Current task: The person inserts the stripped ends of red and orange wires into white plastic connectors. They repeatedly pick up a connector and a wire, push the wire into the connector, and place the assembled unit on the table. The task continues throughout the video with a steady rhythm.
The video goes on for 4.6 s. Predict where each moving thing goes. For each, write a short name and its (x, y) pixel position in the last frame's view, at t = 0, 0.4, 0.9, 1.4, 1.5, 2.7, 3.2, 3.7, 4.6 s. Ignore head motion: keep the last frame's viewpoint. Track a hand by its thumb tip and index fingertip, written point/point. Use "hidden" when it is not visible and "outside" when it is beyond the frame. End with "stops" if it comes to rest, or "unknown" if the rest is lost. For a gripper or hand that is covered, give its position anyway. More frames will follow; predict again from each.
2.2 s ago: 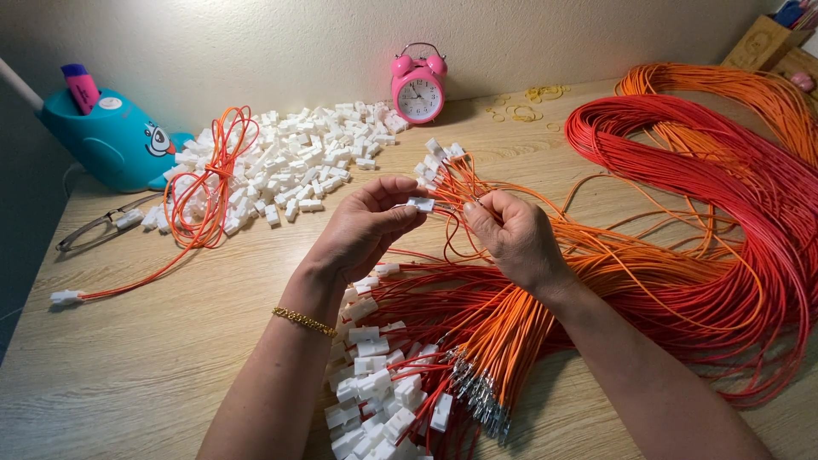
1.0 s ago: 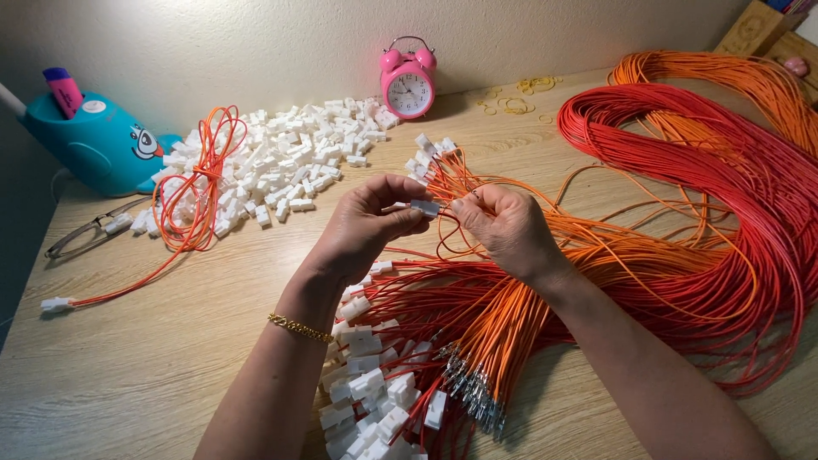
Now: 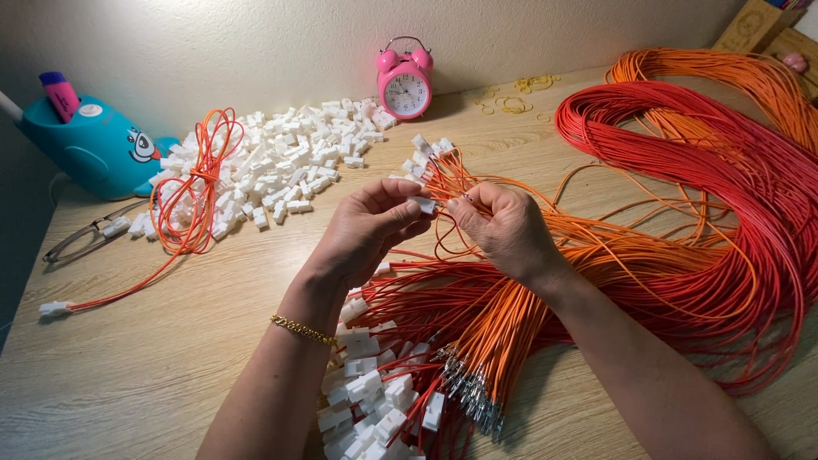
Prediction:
white connector with red wire: (424, 204) (413, 199) (419, 204) (425, 209) (425, 209) (419, 205) (424, 210) (427, 209) (415, 180)
orange wire with metal terminal: (447, 204) (447, 203) (446, 205) (447, 207) (445, 208) (446, 206) (444, 210) (446, 208) (437, 177)
left hand: (421, 205)/(420, 188) (405, 199)/(407, 182) (414, 201)/(417, 184) (423, 211)/(424, 193) (422, 209)/(423, 191) (415, 206)/(418, 191) (419, 209)/(422, 194) (422, 206)/(421, 192) (409, 175)/(409, 166)
right hand: (457, 204)/(460, 219) (460, 199)/(464, 213) (455, 199)/(461, 212) (458, 202)/(460, 217) (455, 205)/(456, 218) (458, 207)/(463, 216) (451, 211)/(458, 221) (454, 206)/(456, 216) (441, 181)/(444, 189)

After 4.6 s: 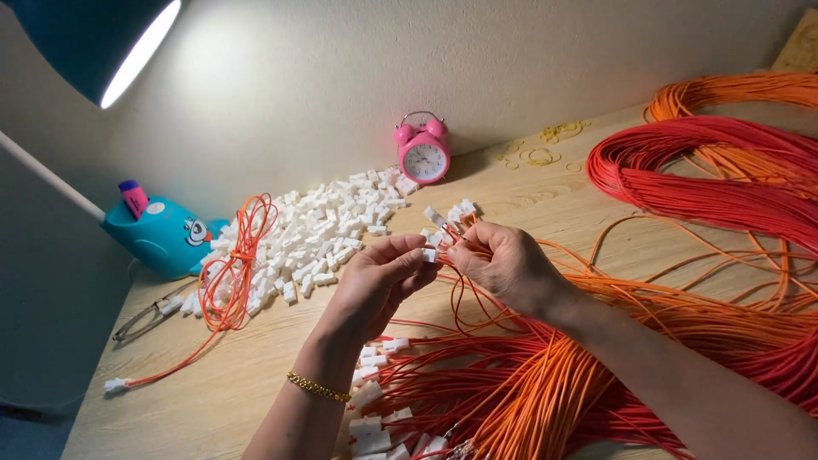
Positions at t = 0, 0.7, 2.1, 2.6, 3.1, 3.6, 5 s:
white connector with red wire: (429, 256) (418, 262) (425, 267) (418, 264) (419, 266) (432, 271) (411, 286)
orange wire with metal terminal: (450, 253) (450, 263) (469, 268) (481, 255) (481, 260) (478, 270) hidden
left hand: (422, 252)/(423, 241) (414, 258)/(417, 246) (426, 264)/(426, 250) (415, 262)/(417, 248) (417, 263)/(422, 251) (428, 268)/(431, 256) (445, 313)/(447, 285)
right hand: (454, 257)/(459, 265) (461, 264)/(463, 270) (459, 272)/(457, 275) (464, 262)/(467, 270) (463, 266)/(467, 272) (461, 277)/(463, 279) (467, 242)/(464, 248)

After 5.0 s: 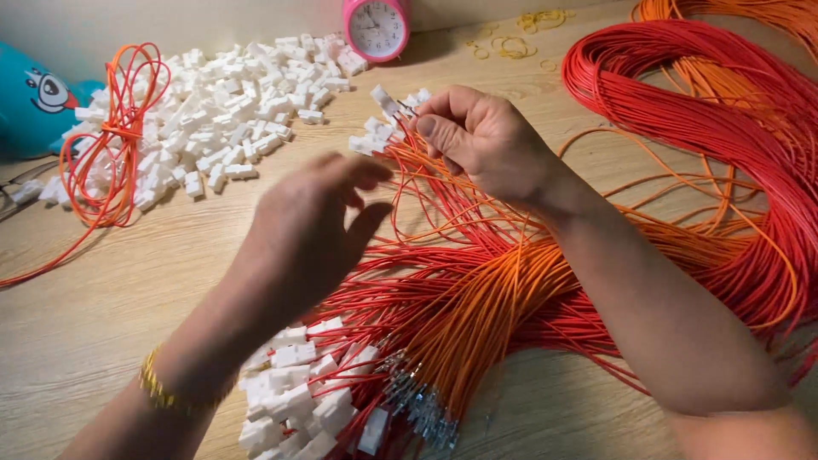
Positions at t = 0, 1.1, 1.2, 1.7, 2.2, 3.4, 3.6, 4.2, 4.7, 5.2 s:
white connector with red wire: hidden (295, 227) (292, 226) (282, 214) (296, 169) (361, 136) (358, 134) (376, 138) (383, 140) (385, 120)
orange wire with metal terminal: hidden (404, 227) (406, 223) (445, 178) (434, 172) (446, 132) (449, 133) (445, 149) (443, 151) (426, 137)
left hand: (386, 211)/(391, 178) (285, 215)/(297, 213) (281, 216)/(292, 212) (271, 219)/(282, 211) (298, 175)/(302, 153) (345, 124)/(363, 126) (344, 113)/(366, 135) (364, 109)/(384, 146) (374, 107)/(390, 151) (387, 89)/(386, 130)
right hand: (420, 124)/(416, 133) (413, 237)/(408, 232) (415, 233)/(411, 229) (448, 182)/(448, 189) (446, 167)/(446, 176) (425, 139)/(423, 137) (425, 135)/(422, 129) (419, 148)/(421, 134) (420, 155)/(422, 142) (437, 109)/(436, 114)

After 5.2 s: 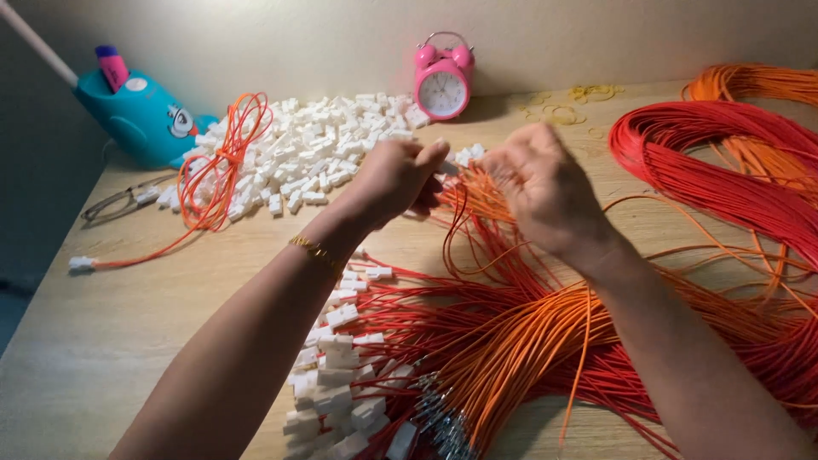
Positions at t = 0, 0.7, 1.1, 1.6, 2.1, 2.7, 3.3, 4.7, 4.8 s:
white connector with red wire: (378, 273) (378, 273) (378, 273) (383, 271) (428, 198) (427, 200) (426, 200) (435, 196) (442, 208)
orange wire with metal terminal: hidden (464, 217) (477, 214) (477, 208) (487, 195) (458, 201) (459, 201) (471, 210) hidden
left hand: (450, 144)/(444, 177) (364, 236)/(372, 218) (361, 258)/(368, 242) (391, 277)/(391, 266) (429, 190)/(433, 188) (423, 191)/(433, 190) (422, 191)/(432, 189) (429, 185)/(430, 170) (425, 169)/(424, 152)
right hand: (491, 165)/(490, 168) (463, 223)/(462, 219) (468, 214)/(472, 216) (454, 208)/(480, 205) (480, 187)/(498, 221) (465, 202)/(466, 206) (469, 202)/(473, 210) (483, 180)/(483, 173) (499, 179)/(499, 168)

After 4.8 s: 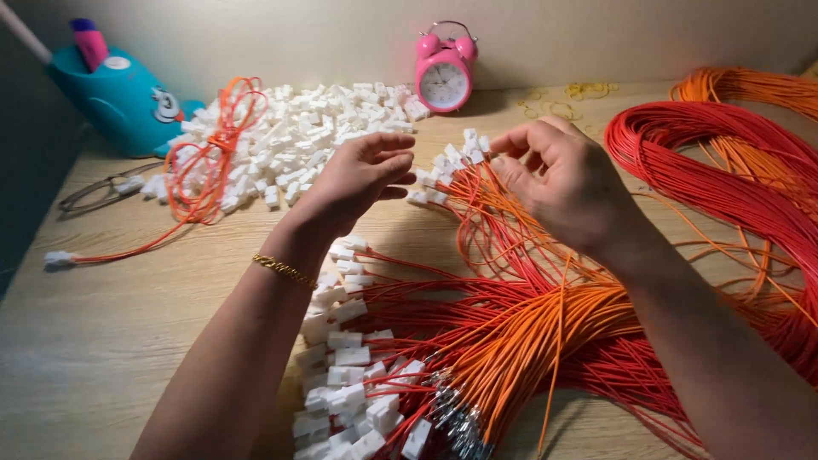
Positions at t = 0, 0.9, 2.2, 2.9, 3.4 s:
white connector with red wire: (354, 243) (354, 243) (342, 240) (360, 214) (362, 213)
orange wire with metal terminal: hidden hidden (361, 223) (391, 208) (393, 214)
left hand: (417, 157)/(413, 140) (286, 205)/(283, 217) (347, 244)/(351, 226) (361, 214)/(368, 204) (359, 215)/(372, 202)
right hand: (498, 165)/(498, 153) (208, 342)/(186, 305) (366, 226)/(366, 223) (402, 208)/(405, 208) (407, 212)/(410, 215)

